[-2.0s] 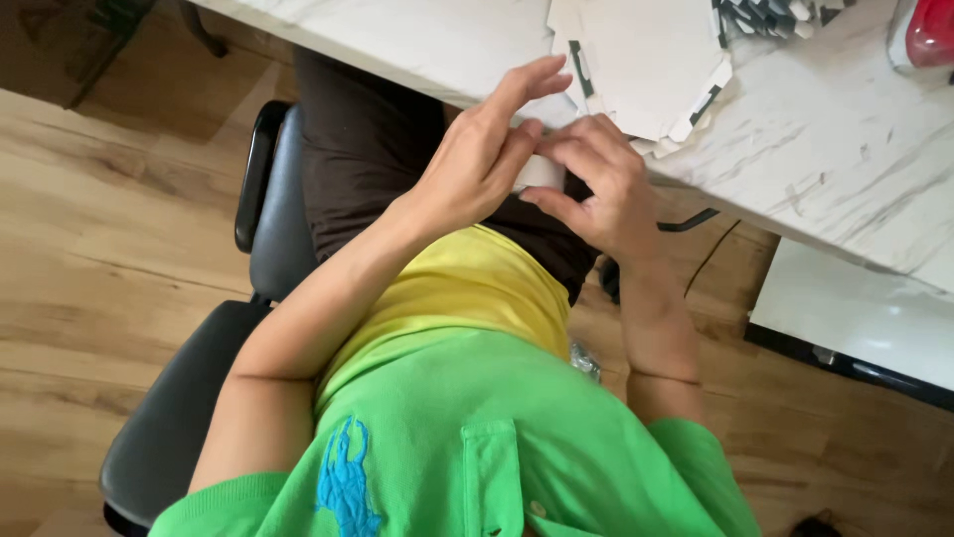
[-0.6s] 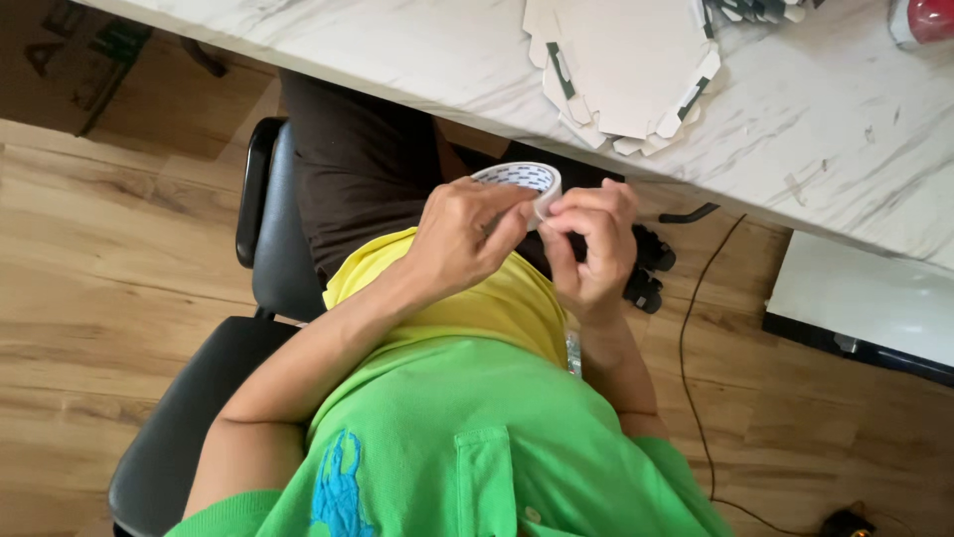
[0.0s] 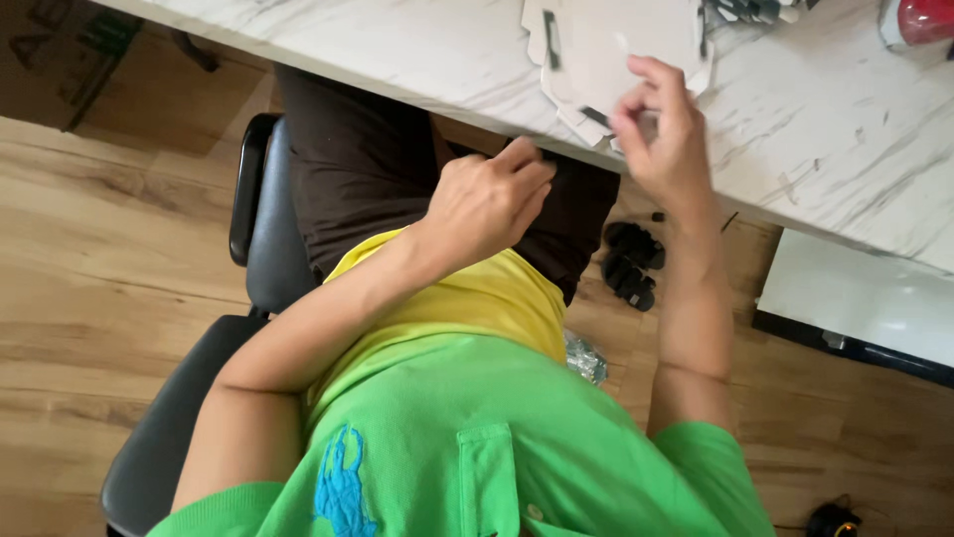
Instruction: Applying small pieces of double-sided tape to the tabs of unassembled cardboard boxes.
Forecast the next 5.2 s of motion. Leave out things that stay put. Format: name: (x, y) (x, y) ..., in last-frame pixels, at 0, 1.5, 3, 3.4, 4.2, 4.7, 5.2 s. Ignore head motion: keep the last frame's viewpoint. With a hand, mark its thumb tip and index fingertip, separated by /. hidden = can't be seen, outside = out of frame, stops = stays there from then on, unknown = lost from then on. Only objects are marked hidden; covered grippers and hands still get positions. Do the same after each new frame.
white double-sided tape roll: hidden (449, 149) (484, 225) (500, 228) (488, 200) (416, 147) (418, 144)
white and green cardboard box blank: (614, 52) (604, 61) (574, 63) outside outside stops
white and green cardboard box blank: hidden hidden (677, 59) (677, 59) (600, 40) (586, 8) (579, 26)
left hand: (544, 183)/(542, 175) (518, 144)/(575, 103) (516, 157)/(525, 176) (540, 168)/(545, 184) (503, 158)/(503, 159) (508, 136)/(526, 90) (483, 149)/(509, 110)
right hand: (616, 112)/(630, 69) (551, 77)/(570, 48) (611, 139)/(602, 144) (907, 10)/(892, 24) (548, 147)/(580, 118) (533, 79)/(546, 93) (524, 106)/(546, 96)

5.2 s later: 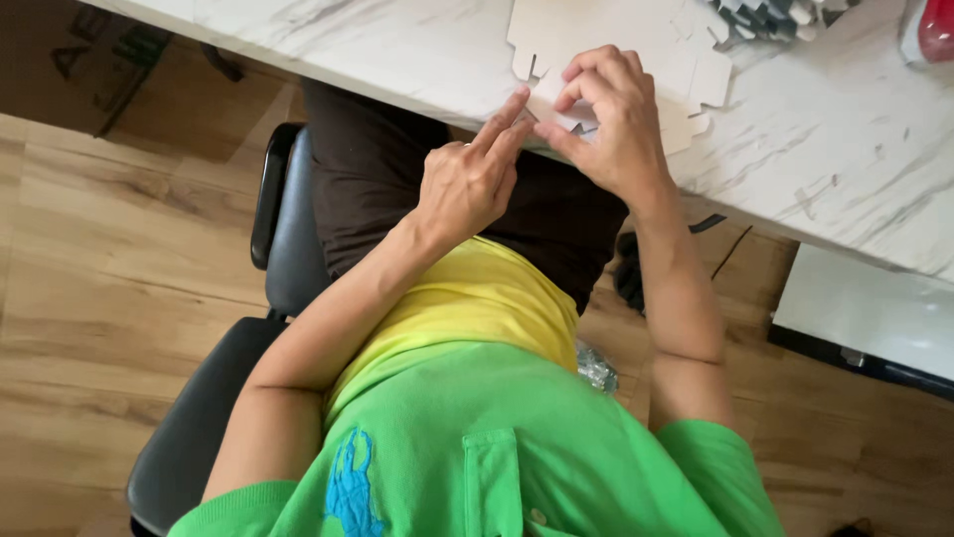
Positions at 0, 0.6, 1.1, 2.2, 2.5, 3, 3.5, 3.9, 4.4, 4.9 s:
white double-sided tape roll: (439, 155) (441, 152) (428, 149) (353, 147) (390, 140) (409, 110) (284, 79) (337, 131) (345, 135) (282, 122)
white and green cardboard box blank: (599, 45) (604, 74) (599, 71) (523, 31) (517, 38) (511, 16) (483, 17) (454, 28) (471, 36) (445, 58)
left hand: (501, 161)/(528, 124) (511, 147)/(548, 101) (504, 145)/(539, 102) (442, 125)/(454, 76) (475, 122)/(492, 61) (494, 128)/(506, 87) (364, 50)/(396, 39) (424, 126)/(450, 77) (441, 116)/(458, 69) (389, 86)/(392, 63)
right hand: (542, 120)/(564, 110) (564, 111)/(563, 85) (620, 161)/(624, 119) (471, 45)/(495, 41) (495, 61)/(498, 57) (605, 98)/(587, 62) (493, 103)/(516, 99) (467, 64)/(481, 70) (520, 83)/(509, 61) (467, 131)/(484, 116)

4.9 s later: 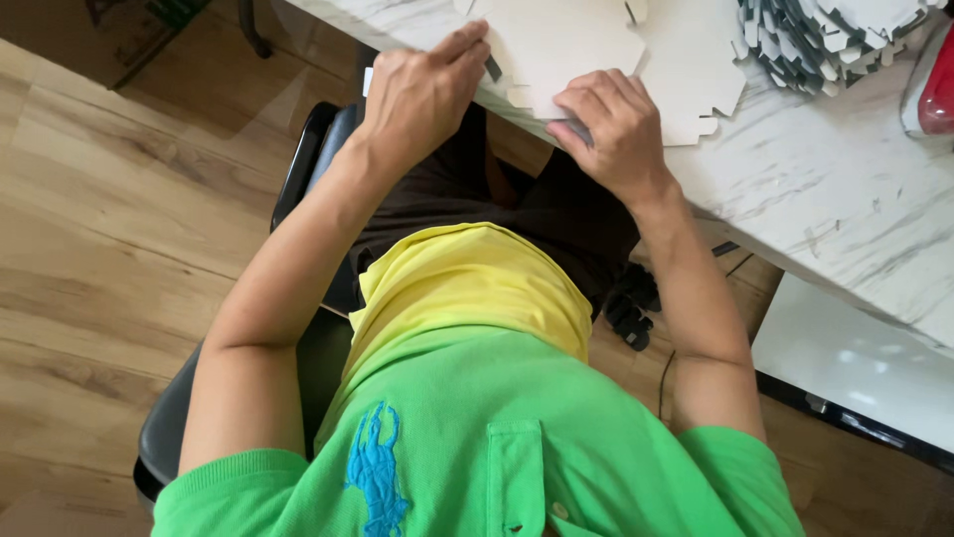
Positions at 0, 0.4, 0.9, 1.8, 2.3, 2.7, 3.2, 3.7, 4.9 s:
white double-sided tape roll: (368, 82) (398, 109) (414, 108) (425, 121) (407, 107) (382, 77) (367, 89) (422, 113) (530, 124)
white and green cardboard box blank: (560, 39) (575, 27) (582, 42) (592, 28) (588, 41) (577, 43) (579, 38) (581, 39) (566, 16)
left hand: (476, 65)/(484, 43) (491, 100)/(511, 78) (496, 100)/(538, 54) (516, 117)/(545, 78) (491, 99)/(525, 57) (480, 90)/(502, 43) (478, 87)/(487, 39) (501, 107)/(536, 68) (534, 143)/(520, 163)
right hand: (542, 118)/(562, 106) (527, 68)/(550, 80) (557, 72)/(563, 55) (555, 69)/(567, 79) (607, 106)/(637, 62) (639, 130)/(649, 101) (558, 94)/(565, 107) (577, 98)/(575, 82) (523, 162)/(549, 107)

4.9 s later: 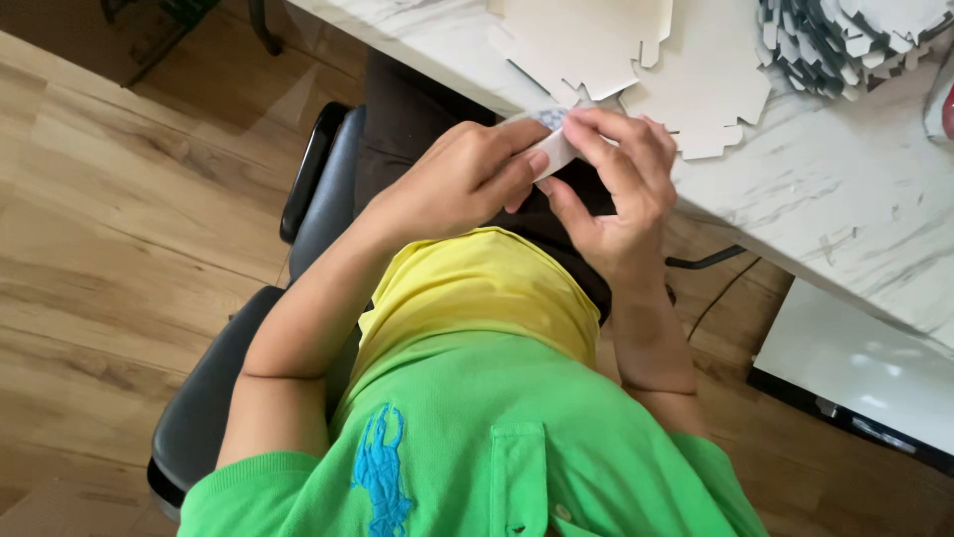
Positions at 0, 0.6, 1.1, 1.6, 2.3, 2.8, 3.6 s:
white double-sided tape roll: (543, 140) (521, 114) (459, 118) (418, 120) (419, 126) (485, 141) (504, 95)
white and green cardboard box blank: (584, 33) (584, 33) (583, 13) (582, 44) (591, 44) (561, 44) (570, 35)
left hand: (547, 160)/(532, 179) (539, 153)/(541, 156) (498, 124)/(482, 131) (497, 100)/(541, 60) (487, 109)/(547, 74) (469, 84)/(498, 29) (521, 127)/(500, 146)
right hand: (536, 178)/(562, 124) (548, 151)/(561, 158) (540, 88)/(550, 19) (568, 31)/(567, 19) unknown

